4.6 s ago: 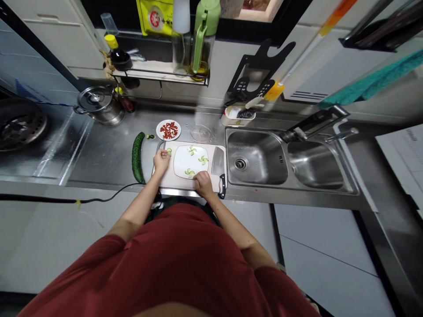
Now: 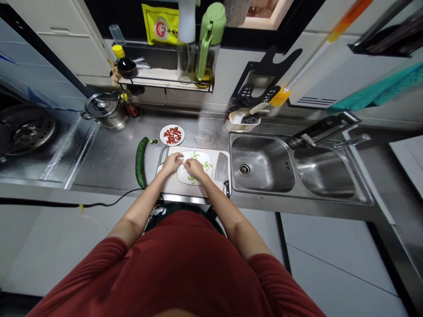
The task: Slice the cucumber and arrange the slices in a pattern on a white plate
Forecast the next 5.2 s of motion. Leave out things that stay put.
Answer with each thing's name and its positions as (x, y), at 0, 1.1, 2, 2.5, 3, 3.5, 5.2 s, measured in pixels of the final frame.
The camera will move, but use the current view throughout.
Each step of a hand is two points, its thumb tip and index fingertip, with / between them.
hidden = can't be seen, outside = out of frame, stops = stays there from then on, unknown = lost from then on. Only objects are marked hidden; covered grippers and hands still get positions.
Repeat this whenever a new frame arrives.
left hand: (181, 162)/(183, 157) (180, 161)/(184, 159) (181, 162)/(184, 159) (181, 162)/(184, 159) (182, 162)/(184, 158) (169, 157)/(169, 154) (181, 155)/(178, 150)
right hand: (186, 164)/(185, 166) (185, 166)/(183, 165) (185, 167)/(184, 164) (183, 168)/(183, 165) (183, 168)/(183, 165) (190, 165)/(188, 163) (200, 167)/(198, 162)

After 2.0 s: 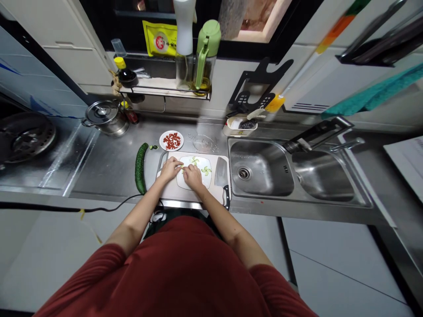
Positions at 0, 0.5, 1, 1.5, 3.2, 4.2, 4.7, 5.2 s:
thin cucumber slice: (172, 161) (172, 161) (172, 161) (172, 161) (178, 159) (191, 162) (188, 163) (187, 162)
left hand: (181, 168)/(183, 164) (181, 168)/(183, 164) (181, 167)/(184, 163) (168, 163)/(169, 160) (180, 161)/(177, 156) (185, 159)/(185, 162) (186, 159)/(188, 160) (187, 164)/(184, 155)
right hand: (184, 172)/(183, 169) (183, 173)/(182, 170) (182, 173)/(182, 170) (189, 170)/(187, 168) (199, 172)/(197, 167) (194, 159)/(194, 161) (192, 162)/(190, 162) (191, 163)/(190, 165)

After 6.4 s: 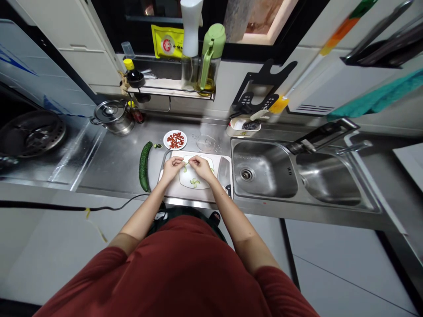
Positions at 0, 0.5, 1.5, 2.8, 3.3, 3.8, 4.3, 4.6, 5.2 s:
right hand: (190, 162)/(189, 162) (189, 166)/(187, 166) (189, 165)/(187, 167) (188, 167)/(188, 167) (189, 167)/(188, 167) (189, 167)/(188, 166) (190, 168)/(188, 167) (190, 167)/(189, 167) (200, 163)/(197, 162)

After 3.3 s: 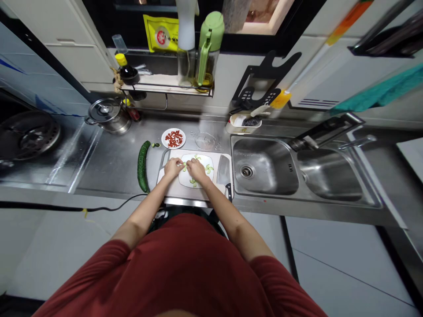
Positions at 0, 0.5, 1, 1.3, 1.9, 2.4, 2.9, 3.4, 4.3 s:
left hand: (183, 166)/(182, 164) (183, 166)/(182, 164) (183, 166)/(181, 164) (183, 166)/(181, 165) (177, 164)/(180, 161) (181, 169)/(186, 168) (181, 168)/(187, 166) (188, 182)/(193, 183) (187, 176)/(193, 175)
right hand: (188, 166)/(187, 166) (188, 166)/(187, 166) (189, 167)/(187, 166) (190, 166)/(188, 166) (199, 162)/(196, 161) (205, 166)/(202, 164) (199, 175)/(198, 175) (196, 180)/(197, 181) (203, 176)/(200, 176)

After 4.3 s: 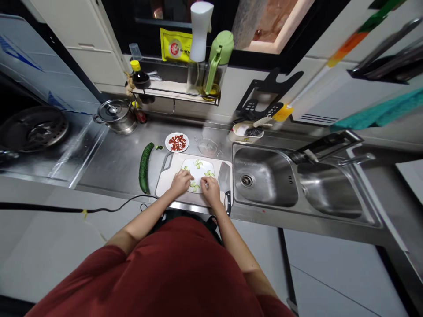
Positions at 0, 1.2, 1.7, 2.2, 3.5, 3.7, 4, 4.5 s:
left hand: (188, 180)/(194, 179) (172, 145)/(171, 145) unknown
right hand: (203, 180)/(201, 181) (212, 178)/(209, 177) (212, 177)/(208, 177) (208, 175)/(205, 175) (198, 159)/(197, 159) (201, 159)/(200, 160) (204, 163)/(203, 164) (201, 163)/(199, 164)

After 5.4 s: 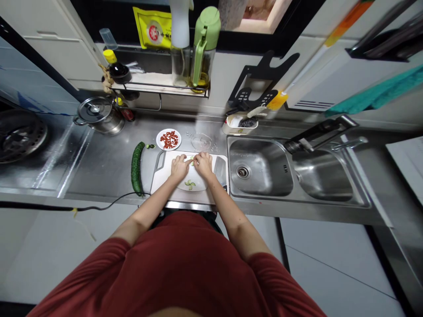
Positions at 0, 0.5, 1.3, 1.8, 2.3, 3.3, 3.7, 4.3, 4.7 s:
left hand: (188, 165)/(193, 160) (186, 162)/(189, 159) (186, 164)/(189, 161) (187, 164)/(191, 161) (189, 165)/(192, 162) (188, 164)/(191, 161) (187, 165)/(190, 162) (175, 159)/(178, 155) (161, 145)/(163, 143)
right hand: (195, 160)/(194, 160) (195, 160)/(194, 160) (192, 158)/(191, 159) (195, 159)/(194, 160) (195, 160)/(195, 160) (197, 160)/(196, 159) (195, 163)/(195, 162) (197, 172)/(196, 172) (201, 175)/(200, 175)

